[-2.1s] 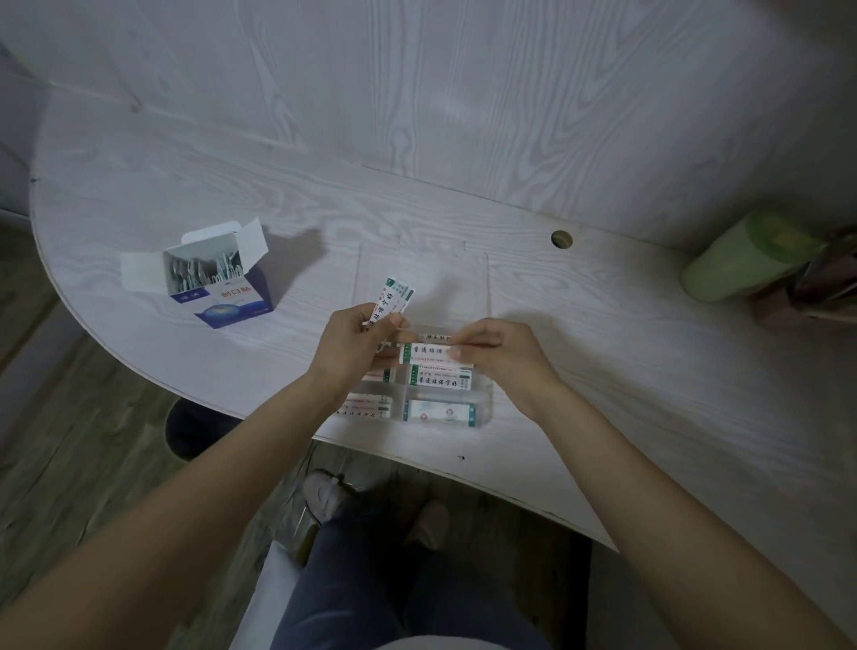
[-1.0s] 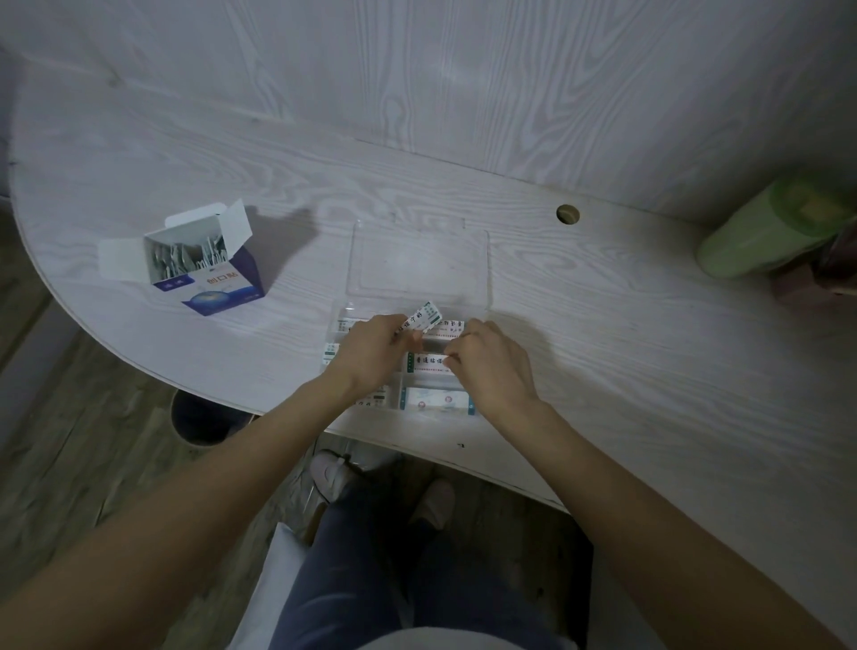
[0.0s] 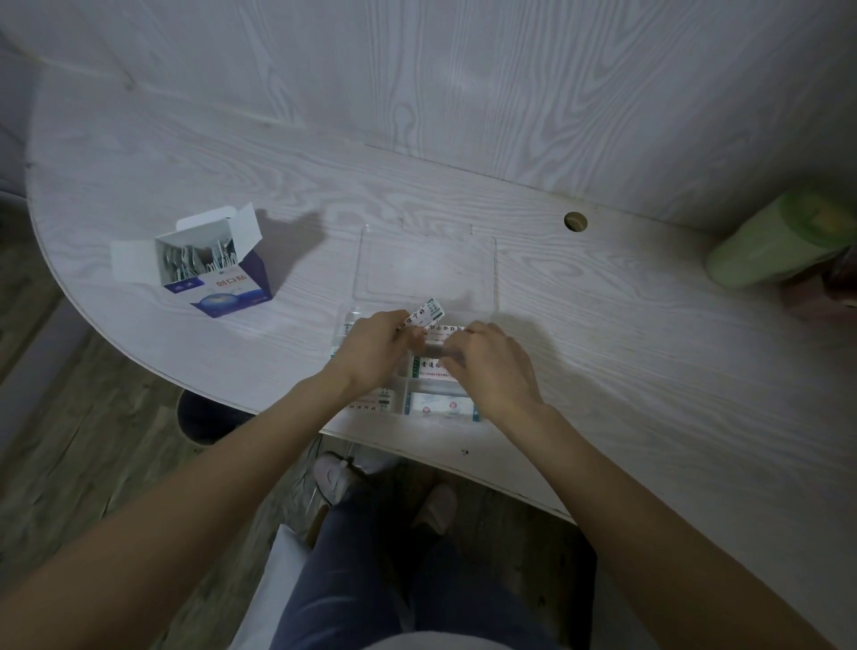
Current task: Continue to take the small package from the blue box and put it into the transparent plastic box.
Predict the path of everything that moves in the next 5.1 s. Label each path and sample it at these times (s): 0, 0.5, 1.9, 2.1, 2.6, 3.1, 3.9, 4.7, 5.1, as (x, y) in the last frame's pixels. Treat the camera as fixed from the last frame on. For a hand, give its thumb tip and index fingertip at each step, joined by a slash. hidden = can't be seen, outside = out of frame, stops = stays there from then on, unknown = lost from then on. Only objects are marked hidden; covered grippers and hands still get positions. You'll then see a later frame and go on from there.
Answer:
green and white bandage packet: (424, 316) (411, 317) (372, 329) stops
bunch of bandage packets: hidden hidden hidden hidden hidden hidden hidden (207, 264) (196, 235)
left hand: (417, 323)/(414, 345) (412, 306)/(414, 334) (351, 313)/(358, 316) (348, 318)/(359, 320) (347, 317)/(359, 322) (347, 317)/(360, 316) (213, 272)/(195, 213) (177, 281)/(184, 214) (179, 264)/(174, 199)
right hand: (443, 353)/(444, 341) (423, 316)/(424, 286) (396, 319)/(390, 321) (405, 321)/(396, 328) (410, 322)/(401, 326) (407, 322)/(395, 323) (245, 226)/(231, 218) (218, 242)/(233, 240) (209, 213)/(227, 227)

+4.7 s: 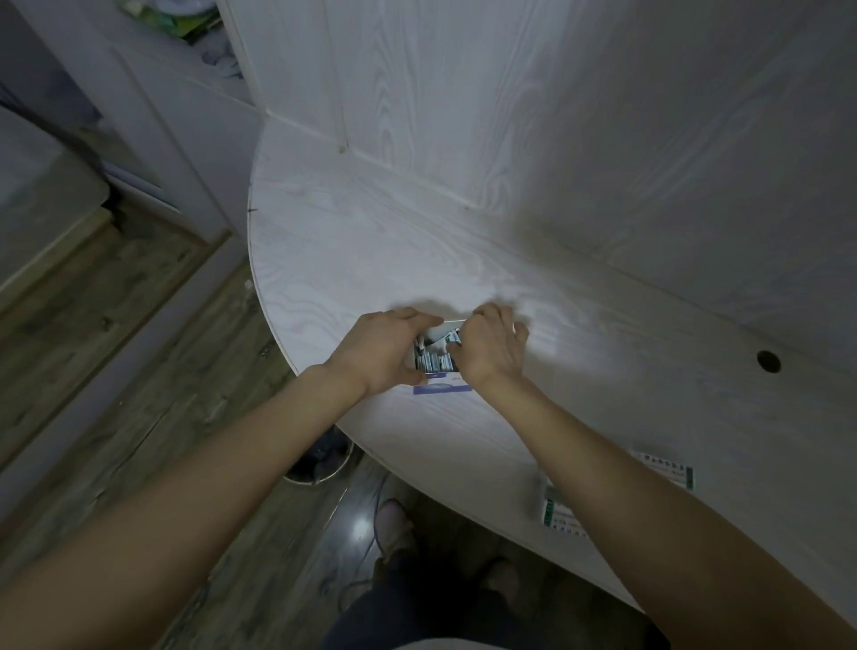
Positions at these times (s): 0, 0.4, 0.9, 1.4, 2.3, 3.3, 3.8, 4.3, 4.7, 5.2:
bunch of bandage packets: (437, 351) (458, 335) (568, 348) (655, 422) (589, 403) (560, 412) (618, 430) (631, 445) (645, 462) (655, 464)
green and white bandage packet: hidden hidden hidden (665, 488) (652, 458) (586, 449) (667, 496) stops
white and blue bandage packet: hidden hidden hidden hidden (582, 409) (551, 420) (605, 455) (655, 517) (637, 529) (627, 528)
left hand: (428, 374)/(441, 308) (442, 362)/(443, 297) (571, 379)/(577, 395) (662, 437)/(673, 461) (598, 422)/(600, 415) (568, 432)/(573, 425) (634, 461)/(640, 447) (639, 463)/(640, 462) (652, 481)/(656, 480) (666, 488)/(663, 484)
right hand: (456, 335)/(462, 331) (481, 319)/(488, 332) (579, 354)/(574, 350) (656, 445)/(651, 426) (658, 443)/(654, 438) (607, 444)/(585, 443) (646, 453)/(645, 439) (700, 527)/(716, 535) (694, 538)/(687, 540) (677, 536)/(665, 529)

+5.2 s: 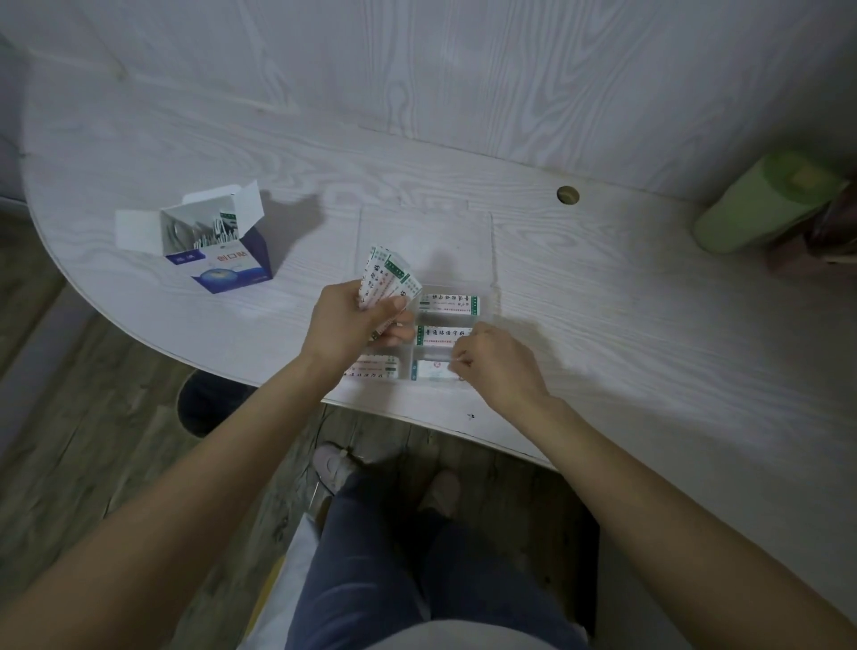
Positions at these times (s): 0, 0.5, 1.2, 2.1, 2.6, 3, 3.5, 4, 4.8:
bunch of bandage packets: (388, 281) (406, 279) (398, 254) (379, 253) (359, 240) (303, 231) (314, 238) (323, 232) (380, 264)
green and white bandage packet: hidden (411, 317) (411, 299) (424, 283) (403, 282) (378, 281) (359, 296) (360, 291) (364, 297)
left hand: (402, 300)/(404, 299) (411, 278)/(432, 302) (412, 267)/(420, 283) (397, 268)/(398, 261) (382, 274)/(377, 256) (316, 260)/(316, 247) (320, 263)/(322, 254) (334, 254)/(336, 248) (386, 270)/(397, 283)
right hand: (454, 355)/(452, 355) (425, 298)/(430, 280) (426, 279)/(440, 279) (443, 269)/(435, 248) (419, 276)/(412, 269) (399, 273)/(397, 273) (407, 295)/(391, 300) (385, 272)/(379, 282) (439, 258)/(438, 268)

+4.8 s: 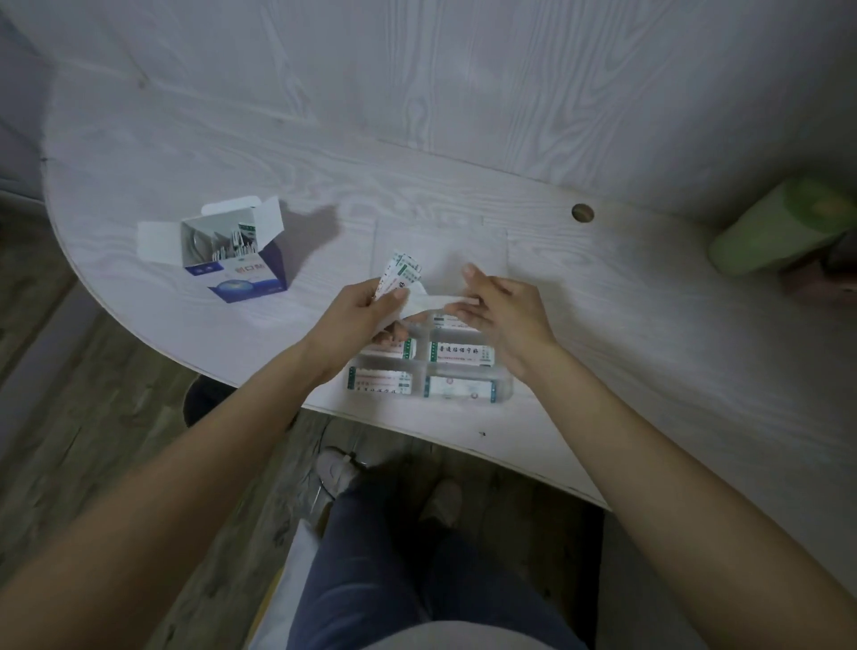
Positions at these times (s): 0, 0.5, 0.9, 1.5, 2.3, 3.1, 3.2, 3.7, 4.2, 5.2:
bunch of bandage packets: (399, 283) (419, 324) (424, 330) (420, 328) (371, 290) (315, 253) (316, 251) (311, 255) (342, 246) (352, 242)
white and blue bandage packet: (441, 303) (469, 388) (460, 384) (445, 385) (457, 389) stops
green and white bandage packet: hidden hidden hidden hidden (412, 311) (380, 312) (377, 311) (367, 312) (381, 305) (381, 305)
green and white bandage packet: hidden hidden hidden hidden hidden hidden hidden hidden (352, 283) (372, 268)
left hand: (404, 288)/(415, 302) (419, 325)/(432, 334) (423, 328)/(435, 339) (416, 329)/(430, 339) (376, 293)/(388, 305) (317, 260)/(327, 266) (319, 259)/(331, 265) (315, 265)/(327, 270) (355, 255)/(371, 267) (378, 275)/(377, 272)
right hand: (457, 278)/(457, 288) (482, 375)/(480, 373) (481, 367)/(477, 369) (472, 372)/(466, 376) (439, 301)/(438, 299) (411, 304)/(412, 323) (405, 299)/(403, 317) (378, 295)/(387, 319) (362, 259)/(366, 253) (379, 255)/(397, 238)

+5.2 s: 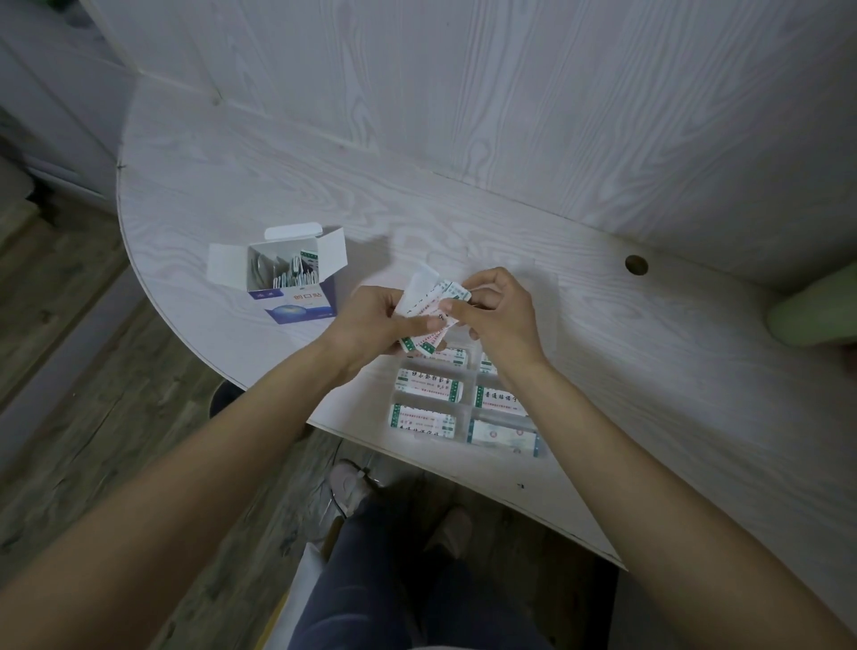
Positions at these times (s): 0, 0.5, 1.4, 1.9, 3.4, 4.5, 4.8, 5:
bunch of bandage packets: (418, 287) (410, 285) (395, 292) (444, 322) (441, 354) hidden hidden hidden
green and white bandage packet: (435, 315) (430, 316) (428, 352) (443, 353) hidden hidden hidden hidden
left hand: (440, 323)/(439, 318) (425, 315)/(421, 312) (387, 300)/(398, 318) (444, 324)/(461, 304) (426, 338)/(429, 331) (260, 295)/(265, 230) stops
right hand: (443, 302)/(463, 287) (442, 315)/(440, 303) (458, 355)/(454, 352) (456, 320)/(454, 314) (470, 351)/(467, 362) (285, 250)/(306, 258) (260, 248)/(307, 266) (259, 245)/(300, 269)

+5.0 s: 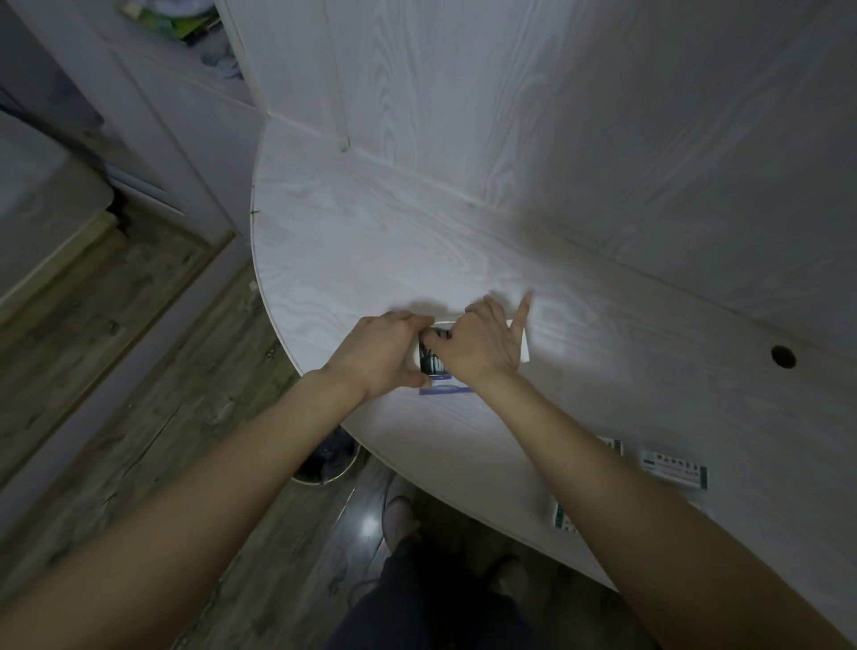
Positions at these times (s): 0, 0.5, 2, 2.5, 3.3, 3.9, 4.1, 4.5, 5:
bunch of bandage packets: hidden (441, 341) (667, 432) (634, 597) (685, 542) (641, 438) (610, 405) (595, 399) (598, 400)
green and white bandage packets: hidden hidden (669, 455) (640, 614) (685, 565) (652, 476) (634, 447) (601, 440) (595, 442)
left hand: (429, 380)/(434, 309) (430, 378)/(432, 308) (663, 454)/(674, 448) (638, 611)/(645, 610) (691, 561)/(697, 551) (639, 466)/(643, 445) (609, 426)/(609, 414) (590, 409)/(587, 409) (591, 404)/(587, 408)
right hand: (428, 322)/(455, 344) (451, 324)/(457, 337) (683, 453)/(685, 442) (650, 609)/(665, 605) (700, 562)/(718, 562) (674, 482)/(688, 469) (660, 449)/(660, 442) (619, 435)/(618, 435) (619, 441)/(608, 439)

